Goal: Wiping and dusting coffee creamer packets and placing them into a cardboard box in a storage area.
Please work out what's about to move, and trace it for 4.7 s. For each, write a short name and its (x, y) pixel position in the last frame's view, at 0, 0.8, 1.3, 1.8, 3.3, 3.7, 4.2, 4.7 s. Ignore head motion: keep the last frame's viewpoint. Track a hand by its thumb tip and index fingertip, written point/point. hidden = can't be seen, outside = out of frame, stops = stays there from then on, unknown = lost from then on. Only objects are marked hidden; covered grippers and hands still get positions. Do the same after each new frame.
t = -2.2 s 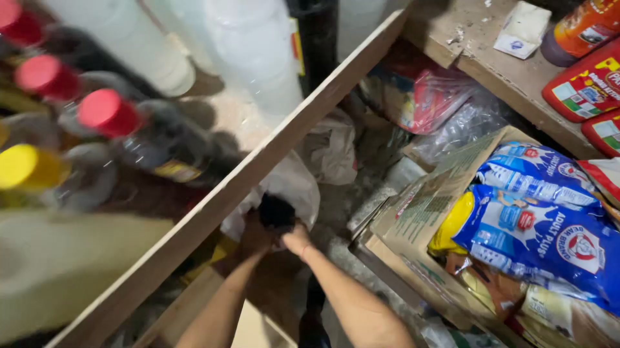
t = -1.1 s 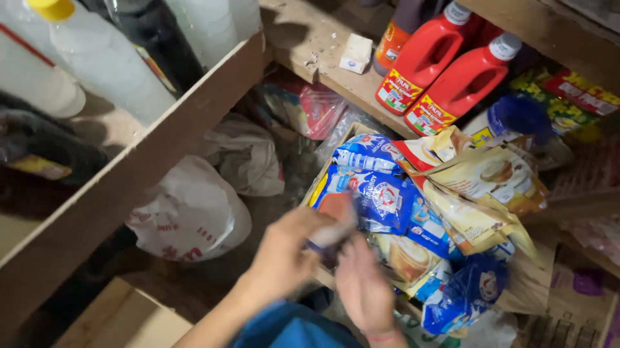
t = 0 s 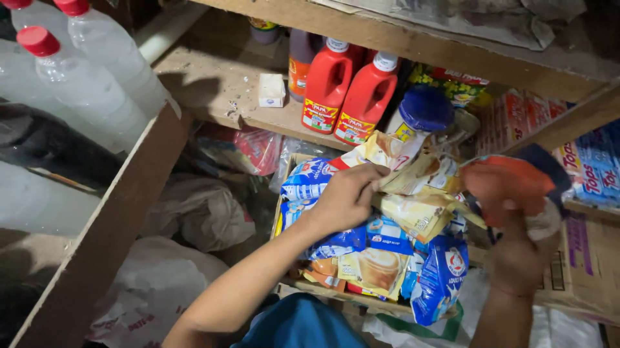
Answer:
navy and orange cleaning cloth: (516, 191) (493, 178) (297, 195) (380, 191) (336, 225) (358, 229) (338, 144) (342, 133)
Coffee-mate creamer pouch: (422, 176) (299, 151) (286, 160) (321, 192) (312, 156) (326, 165) (336, 192) (341, 211)
left hand: (374, 187)/(384, 181) (247, 152)/(264, 129) (274, 186)/(301, 157) (275, 188)/(306, 163) (280, 162)/(310, 152) (288, 170)/(316, 161) (318, 189)/(336, 202) (328, 180)/(355, 184)
right hand: (510, 201)/(520, 190) (484, 201)/(501, 182) (293, 207)/(311, 162) (379, 170)/(365, 151) (337, 231)/(343, 205) (360, 238)/(372, 209) (329, 156)/(347, 115) (329, 152)/(325, 126)

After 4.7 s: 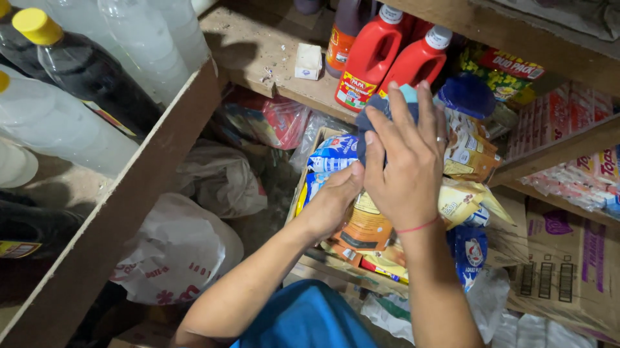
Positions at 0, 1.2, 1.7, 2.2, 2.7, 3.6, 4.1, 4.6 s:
navy and orange cleaning cloth: (386, 118) (381, 251) (411, 227) (376, 224) (392, 182) (363, 226) (371, 193) (427, 162)
Coffee-mate creamer pouch: (371, 198) (350, 147) (420, 140) (382, 136) (417, 147) (384, 147) (394, 153) (393, 191)
left hand: (361, 166)/(385, 174) (302, 112)/(341, 105) (361, 163)/(353, 129) (328, 150)/(379, 153) (354, 182)/(392, 175) (348, 175)/(364, 156) (337, 178)/(372, 181) (358, 207)/(383, 200)
right hand: (370, 136)/(368, 110) (400, 236)/(405, 218) (409, 210)/(428, 180) (382, 260)/(368, 218) (366, 206)/(384, 163) (371, 257)/(357, 246) (351, 210)/(362, 175) (414, 152)/(429, 126)

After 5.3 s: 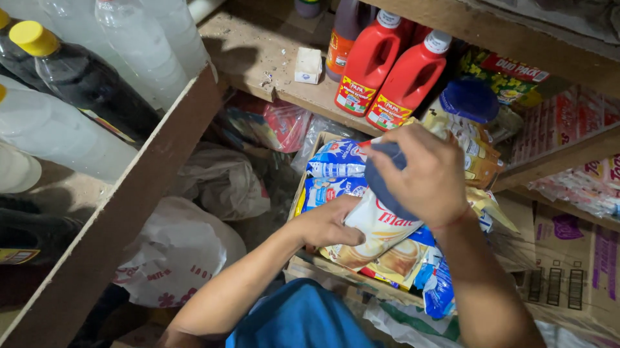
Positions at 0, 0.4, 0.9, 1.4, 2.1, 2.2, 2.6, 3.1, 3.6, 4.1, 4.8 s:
navy and orange cleaning cloth: (389, 176) (440, 140) (373, 175) (427, 153) (348, 234) (338, 244) (244, 304) outside outside (160, 346) (190, 318)
Coffee-mate creamer pouch: (380, 220) (406, 211) (390, 147) (381, 179) (320, 166) (298, 188) (179, 311) outside outside outside outside
left hand: (360, 239)/(379, 225) (367, 243)/(391, 226) (357, 209)/(380, 176) (361, 217)/(381, 188) (316, 204)/(322, 188) (301, 228)/(297, 201) (196, 319)/(191, 297) outside outside outside outside
right hand: (370, 153)/(385, 139) (441, 104)/(456, 111) (352, 179)/(403, 135) (424, 151)/(440, 131) (335, 234)/(340, 209) (326, 242)/(332, 220) (234, 309)/(228, 281) outside outside outside/(142, 341) (186, 314)/(176, 292)

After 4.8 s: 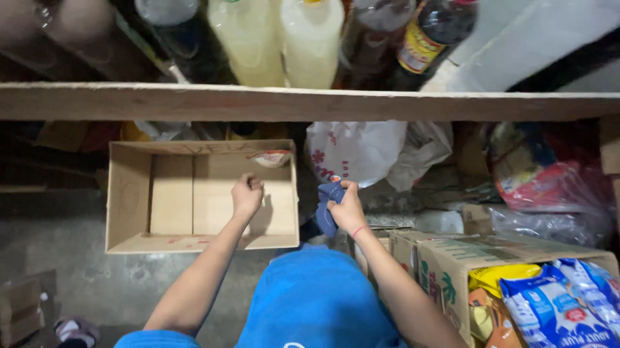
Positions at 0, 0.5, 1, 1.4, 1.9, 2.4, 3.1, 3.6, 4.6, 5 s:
navy and orange cleaning cloth: (329, 205) (434, 243) outside outside outside outside outside outside outside outside
left hand: (258, 183)/(252, 174) (425, 207)/(424, 204) outside outside outside outside outside outside outside outside
right hand: (331, 200)/(344, 182) (432, 244)/(443, 225) outside outside outside outside outside outside outside outside

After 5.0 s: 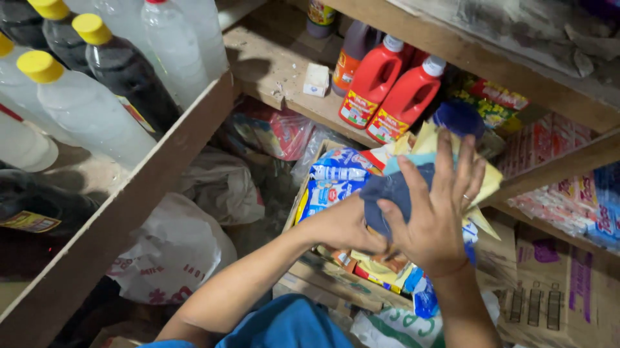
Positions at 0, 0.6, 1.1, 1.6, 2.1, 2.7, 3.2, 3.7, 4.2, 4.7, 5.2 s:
navy and orange cleaning cloth: (397, 193) (469, 161) (551, 160) (402, 175) (411, 172) (433, 200) (471, 135) (429, 212) (440, 222) (456, 209) (402, 205)
Coffee-mate creamer pouch: (426, 179) (415, 219) (433, 187) (432, 145) (420, 145) (416, 154) (429, 181) (439, 141) (452, 160) (453, 150) (426, 169)
left hand: (383, 243)/(400, 222) (386, 249)/(420, 215) (398, 197)/(416, 185) (384, 164)/(412, 168) (374, 152)/(418, 164) (380, 156)/(412, 168) (410, 186)/(428, 201) (397, 150)/(423, 153) (411, 166)/(424, 168) (424, 210)/(416, 164) (382, 177)/(409, 185)
right hand: (377, 198)/(404, 154) (469, 148)/(490, 150) (577, 159)/(615, 151) (389, 190)/(404, 155) (402, 196)/(402, 175) (414, 224)/(418, 199) (469, 142)/(483, 115) (433, 213)/(445, 188) (453, 203)/(443, 185) (459, 201)/(463, 190) (397, 206)/(403, 179)

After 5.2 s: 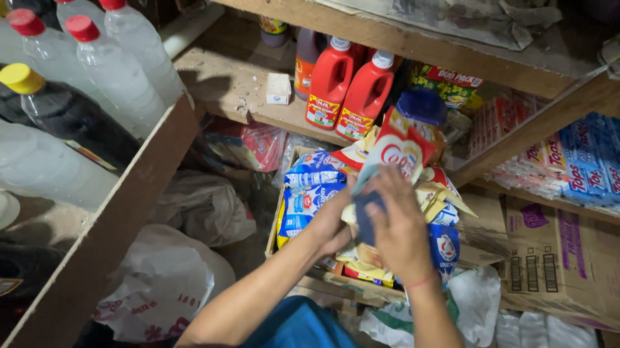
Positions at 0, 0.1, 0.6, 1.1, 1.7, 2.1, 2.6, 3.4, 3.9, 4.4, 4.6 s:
navy and orange cleaning cloth: (370, 205) (389, 179) (385, 168) (360, 187) (359, 204) (414, 204) (387, 175) (432, 183) (392, 203) (402, 204) (383, 221)
Coffee-mate creamer pouch: (389, 166) (384, 184) (401, 159) (376, 137) (391, 159) (378, 139) (393, 142) (376, 143) (354, 136) (360, 134) (357, 127)
left hand: (350, 178)/(378, 183) (368, 195)/(387, 181) (360, 174)/(394, 179) (353, 144)/(377, 146) (359, 159)/(383, 180) (347, 152)/(380, 152) (372, 186)/(381, 165) (374, 170)/(381, 156) (364, 154)/(374, 136) (369, 155)/(376, 137) (383, 169)/(382, 138)
right hand: (366, 207)/(368, 179) (388, 184)/(397, 156) (371, 182)/(400, 145) (358, 208)/(356, 179) (373, 222)/(355, 198) (404, 200)/(414, 184) (390, 174)/(414, 144) (434, 176)/(429, 174) (401, 187)/(421, 175) (396, 206)/(413, 179) (385, 204)/(407, 185)

